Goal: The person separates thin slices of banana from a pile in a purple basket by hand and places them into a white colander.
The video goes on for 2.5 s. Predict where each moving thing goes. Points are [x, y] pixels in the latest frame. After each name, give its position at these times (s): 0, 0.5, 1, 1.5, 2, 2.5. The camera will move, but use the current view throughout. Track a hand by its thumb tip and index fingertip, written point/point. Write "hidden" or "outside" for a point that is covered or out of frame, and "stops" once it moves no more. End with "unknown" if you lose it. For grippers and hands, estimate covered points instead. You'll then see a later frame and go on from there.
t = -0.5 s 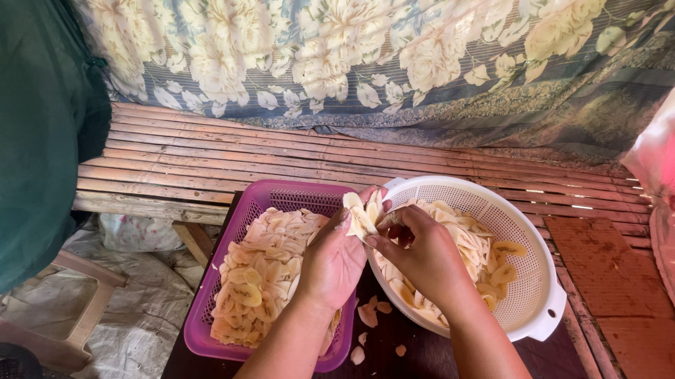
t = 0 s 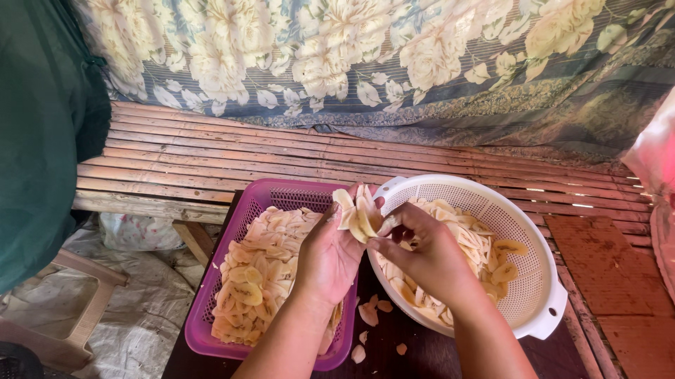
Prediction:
thin banana slice: hidden hidden hidden [394, 217] [415, 210] hidden
left hand: [335, 205]/[359, 185] [362, 220]/[373, 194] [360, 220]/[375, 194] [377, 228]/[374, 205] [358, 215]/[350, 196] [367, 222]/[359, 199]
right hand: [375, 245]/[389, 238] [400, 219]/[407, 213] [392, 229]/[394, 221] [404, 218]/[405, 208] [432, 200]/[432, 197] [391, 230]/[393, 219]

